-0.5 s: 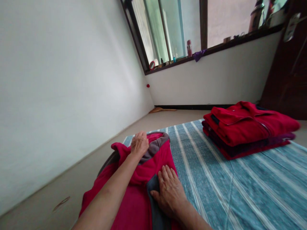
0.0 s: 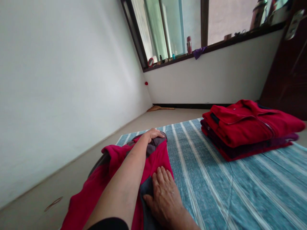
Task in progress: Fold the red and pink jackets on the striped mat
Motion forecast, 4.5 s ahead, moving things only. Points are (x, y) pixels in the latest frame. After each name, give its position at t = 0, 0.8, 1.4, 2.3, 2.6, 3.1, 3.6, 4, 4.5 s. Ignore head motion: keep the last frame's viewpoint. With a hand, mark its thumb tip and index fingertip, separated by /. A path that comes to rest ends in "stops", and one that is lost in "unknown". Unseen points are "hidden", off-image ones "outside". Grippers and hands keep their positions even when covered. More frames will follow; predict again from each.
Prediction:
pink and gray fleece jacket: (137, 185) (137, 186) (136, 186) (129, 193) (131, 193) (132, 194) (123, 223) outside outside
left hand: (164, 137)/(163, 137) (163, 136)/(165, 126) (167, 143)/(168, 137) (172, 154)/(168, 145) (170, 148)/(167, 139) (170, 147)/(167, 138) (154, 201)/(154, 182) (160, 221)/(156, 195) outside
right hand: (144, 196)/(153, 173) (142, 196)/(153, 173) (143, 195)/(154, 172) (144, 197)/(156, 174) (144, 197)/(156, 175) (145, 198)/(156, 175) (161, 177)/(165, 164) (159, 187)/(167, 168) (153, 226)/(164, 192)

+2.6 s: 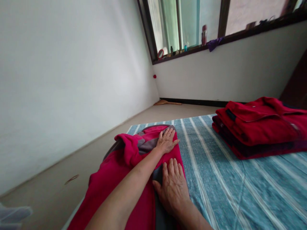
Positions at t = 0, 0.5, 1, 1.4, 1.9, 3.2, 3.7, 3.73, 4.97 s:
pink and gray fleece jacket: (141, 176) (142, 177) (135, 200) (132, 216) outside (123, 221) (127, 209) (128, 208) hidden
left hand: (179, 140)/(176, 131) (179, 139)/(176, 131) (163, 185)/(163, 169) (170, 203)/(166, 180) outside outside (145, 178)/(148, 180) (146, 176)/(148, 178) unknown
right hand: (154, 181)/(164, 163) (155, 182)/(165, 163) (171, 166)/(174, 154) (168, 174)/(175, 158) (164, 206)/(173, 179) outside/(172, 204) outside/(170, 202) outside/(170, 202) (180, 185)/(175, 183)

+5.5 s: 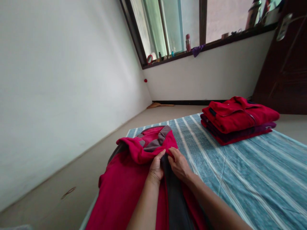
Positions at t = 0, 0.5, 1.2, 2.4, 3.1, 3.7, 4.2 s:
pink and gray fleece jacket: (143, 176) (143, 175) (147, 168) (152, 166) (150, 166) (146, 186) (144, 211)
right hand: (170, 157)/(167, 150) (166, 162)/(168, 151) (163, 165)/(166, 153) (163, 164)/(166, 153) (163, 164)/(167, 153) (166, 166)/(170, 154) (165, 174)/(170, 161)

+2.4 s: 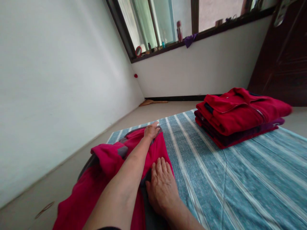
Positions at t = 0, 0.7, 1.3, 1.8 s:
pink and gray fleece jacket: (134, 182) (132, 184) (124, 215) outside
left hand: (159, 129)/(160, 124) (164, 134)/(162, 128) outside unknown
right hand: (147, 181)/(153, 163) (148, 181)/(154, 163) (152, 182)/(158, 165) (148, 199)/(158, 176)

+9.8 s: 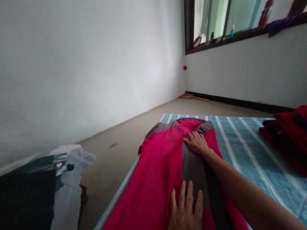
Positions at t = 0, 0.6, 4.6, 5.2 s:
pink and gray fleece jacket: (174, 165) (172, 177) (173, 168) (174, 171)
left hand: (199, 214)/(201, 193) outside/(204, 207) unknown
right hand: (184, 139)/(189, 134) (179, 160)/(185, 145) outside/(174, 223) outside

